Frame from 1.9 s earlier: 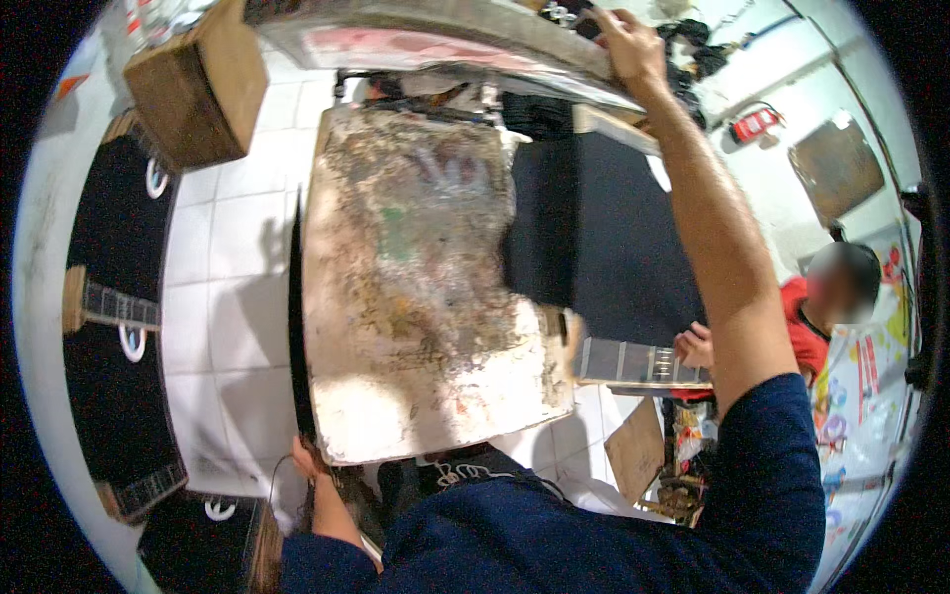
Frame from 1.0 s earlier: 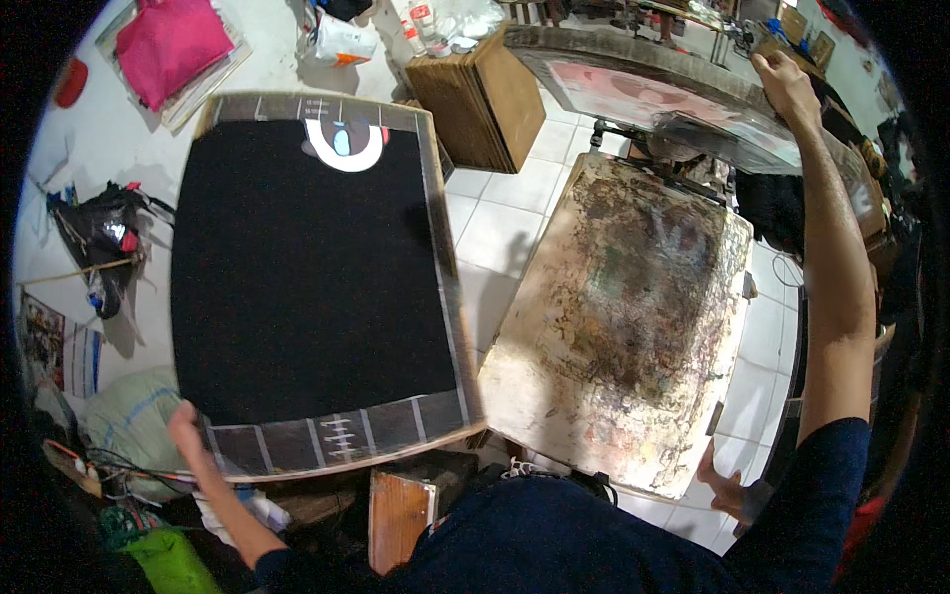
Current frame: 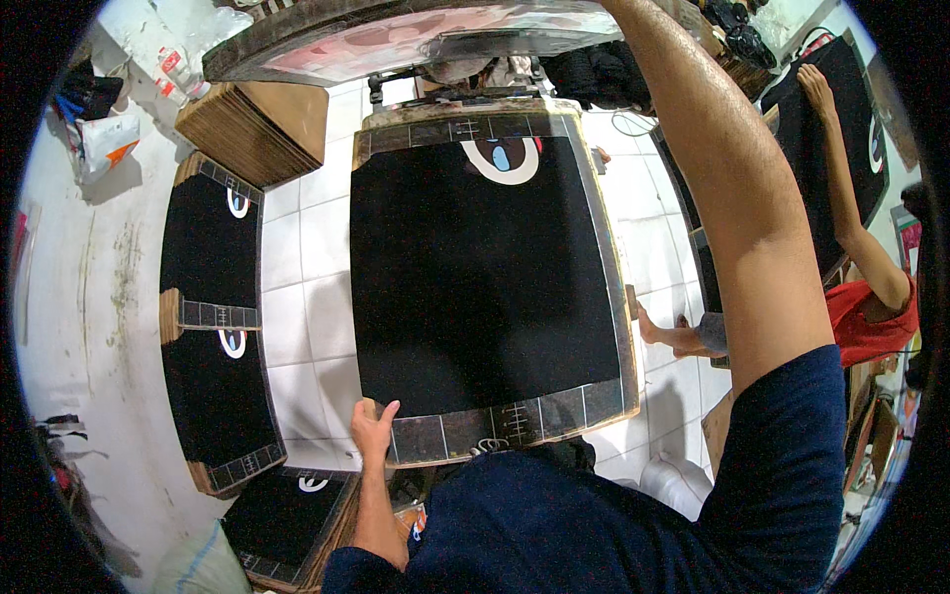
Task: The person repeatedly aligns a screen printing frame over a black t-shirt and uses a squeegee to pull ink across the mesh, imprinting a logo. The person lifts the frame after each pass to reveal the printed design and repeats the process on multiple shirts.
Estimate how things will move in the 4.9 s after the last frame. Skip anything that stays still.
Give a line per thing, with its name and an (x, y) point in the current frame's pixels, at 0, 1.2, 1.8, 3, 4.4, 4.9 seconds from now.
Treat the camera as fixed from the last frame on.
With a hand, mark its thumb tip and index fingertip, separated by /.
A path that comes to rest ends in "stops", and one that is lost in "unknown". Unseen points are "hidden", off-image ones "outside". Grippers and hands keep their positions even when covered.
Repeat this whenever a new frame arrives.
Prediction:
screen printing frame: (438, 36) (454, 29) (471, 201) (467, 202) stops
wooden squeegee: hidden hidden (504, 93) (517, 175) (500, 116) (512, 156)
black t-shirt on board: (487, 282) (489, 263) (497, 294) stops
left hand: (397, 402)/(370, 406) (394, 372)/(358, 369) (347, 291)/(325, 307) (403, 318)/(337, 313) (400, 326)/(335, 318) (400, 327)/(335, 317)
right hand: outside outside (530, 203)/(538, 180) (532, 188)/(525, 172) (508, 128)/(507, 114) (528, 170)/(516, 154)

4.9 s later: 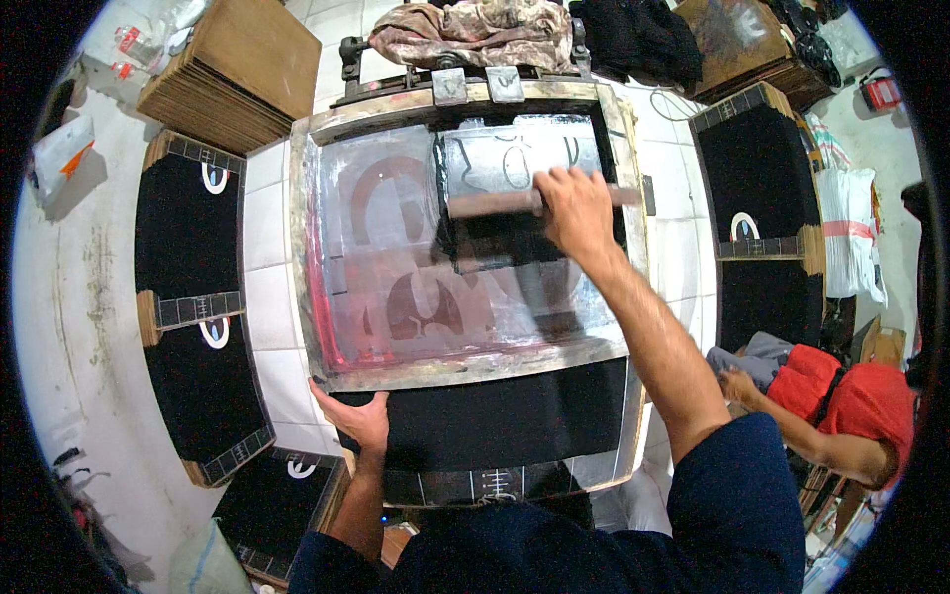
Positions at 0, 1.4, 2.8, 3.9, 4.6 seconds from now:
screen printing frame: (468, 238) (470, 244) (457, 264) (425, 0) outside
wooden squeegee: (537, 202) (547, 207) (556, 144) stops
black t-shirt on board: hidden hidden hidden (353, 321) (177, 453)
left hand: (382, 384)/(308, 379) (370, 379)/(300, 365) (268, 350)/(180, 331) (349, 417)/(351, 420) (194, 587)/(202, 580)
right hand: (555, 212)/(542, 191) (555, 205)/(549, 176) (650, 221)/(676, 191) unknown

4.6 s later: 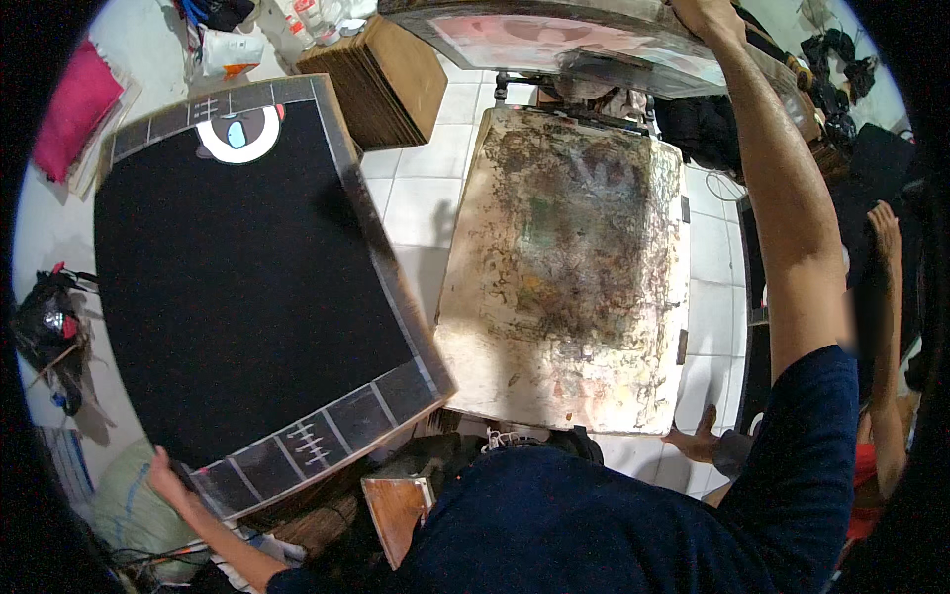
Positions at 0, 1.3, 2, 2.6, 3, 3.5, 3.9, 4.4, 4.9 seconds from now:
screen printing frame: (601, 48) (564, 48) (590, 113) (553, 223) (556, 223) (558, 215) (556, 215) stops
wooden squeegee: (631, 76) (631, 76) (631, 76) (608, 133) (611, 143) (615, 205) (616, 199) (609, 174) (609, 150)
black t-shirt on board: (252, 290) (555, 285) (574, 289) stops
left hand: (155, 443)/(169, 445) (438, 358)/(407, 347) (415, 220)/(414, 209) (432, 290)/(415, 310) (462, 308)/(407, 285) (475, 303)/(414, 278) (473, 308)/(413, 281) stops
right hand: outside outside (669, 71)/(674, 79) (615, 154)/(623, 123) (618, 150)/(613, 133) (618, 216)/(617, 200) (617, 215)/(617, 197) (615, 185)/(611, 171) (615, 153)/(610, 146)

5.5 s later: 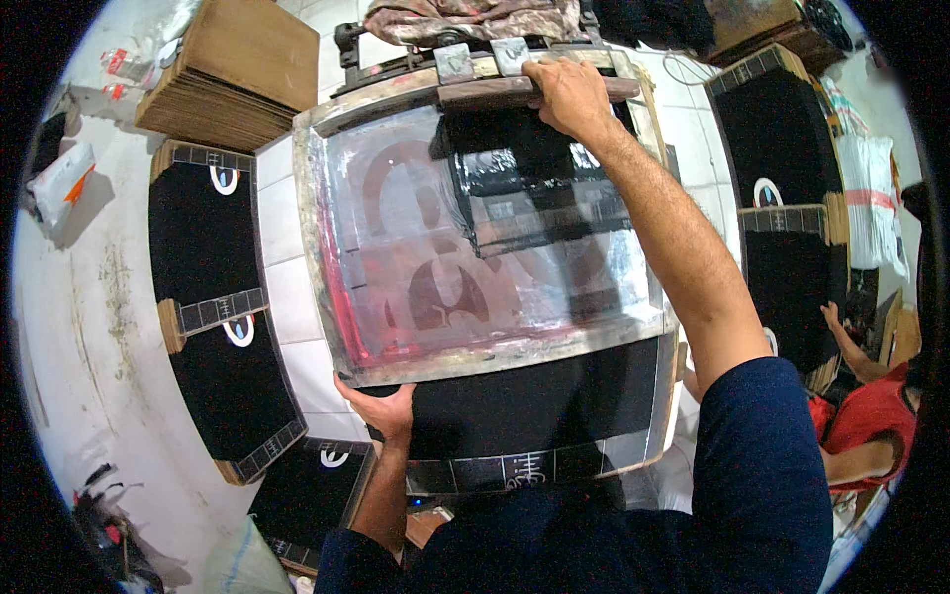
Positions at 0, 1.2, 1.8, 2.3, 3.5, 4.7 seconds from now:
screen printing frame: (482, 215) (488, 224) (485, 216) (443, 232) outside (332, 54)
wooden squeegee: (534, 94) (564, 191) (534, 74) (531, 65) stops
black t-shirt on board: hidden hidden hidden hidden (313, 363) (477, 329)
left hand: (413, 373)/(334, 371) (401, 378)/(329, 372) (400, 376)/(326, 370) (276, 362)/(221, 353) (284, 419)/(280, 419) (380, 422)/(357, 411)
right hand: (544, 99)/(530, 81) (580, 198)/(563, 170) (555, 117)/(559, 73) (731, 165)/(737, 126) unknown

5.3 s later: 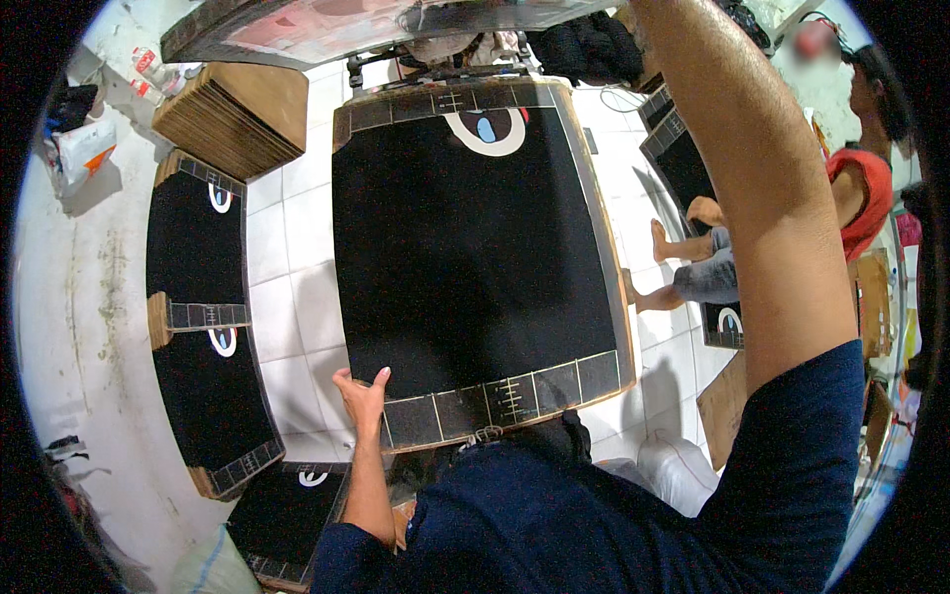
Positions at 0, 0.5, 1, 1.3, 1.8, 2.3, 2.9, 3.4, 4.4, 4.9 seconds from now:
screen printing frame: (393, 21) (446, 23) (459, 190) (451, 199) (453, 191) (450, 189) (451, 197) (454, 202) (453, 195) (453, 193)
wooden squeegee: (498, 19) (498, 19) (498, 19) (481, 83) (498, 123) (499, 145) (488, 113) (488, 100) (506, 148) (503, 123)
black t-shirt on board: (475, 260) (482, 252) (495, 329) stops
left hand: (385, 372)/(347, 372) (349, 319)/(319, 320) (317, 295)/(341, 299) (363, 322)/(319, 334) (401, 317)/(323, 320) (405, 316)/(327, 319) (406, 322)/(325, 324) (401, 326)/(324, 324) (397, 317)/(326, 316) (380, 316)/(321, 312)
right hand: outside outside (519, 193)/(528, 168) (490, 101)/(486, 64) (507, 145)/(504, 130) (517, 173)/(513, 159) (502, 134)/(497, 116) (502, 121)/(493, 107) (525, 180)/(512, 162) (521, 147)/(510, 130)

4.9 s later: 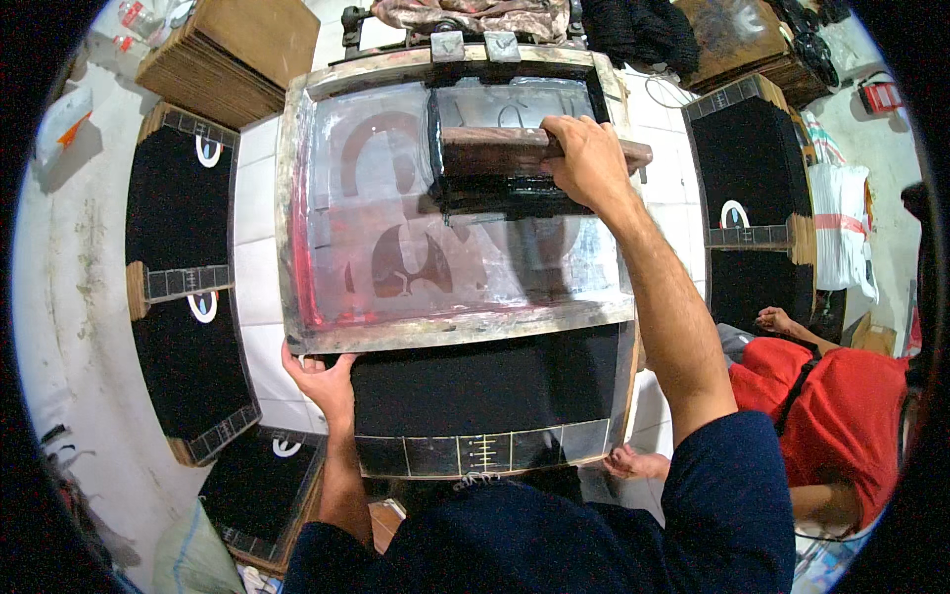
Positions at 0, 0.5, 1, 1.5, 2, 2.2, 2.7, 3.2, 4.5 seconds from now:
screen printing frame: (457, 200) (456, 204) (465, 213) outside outside outside outside outside outside
wooden squeegee: (537, 153) (513, 63) (533, 62) hidden hidden hidden hidden hidden hidden
black t-shirt on board: hidden hidden hidden hidden hidden hidden (231, 338) (195, 341) (448, 288)
left hand: (353, 348)/(288, 336) (349, 355)/(272, 341) (333, 349)/(242, 336) (343, 384)/(347, 392) (366, 401)/(368, 401) (360, 397)/(360, 394) (159, 419)/(155, 413) (150, 497)/(156, 490) (335, 390)/(302, 381)
right hand: (555, 163)/(544, 137) (520, 75)/(511, 43) (540, 294)/(571, 257) unknown

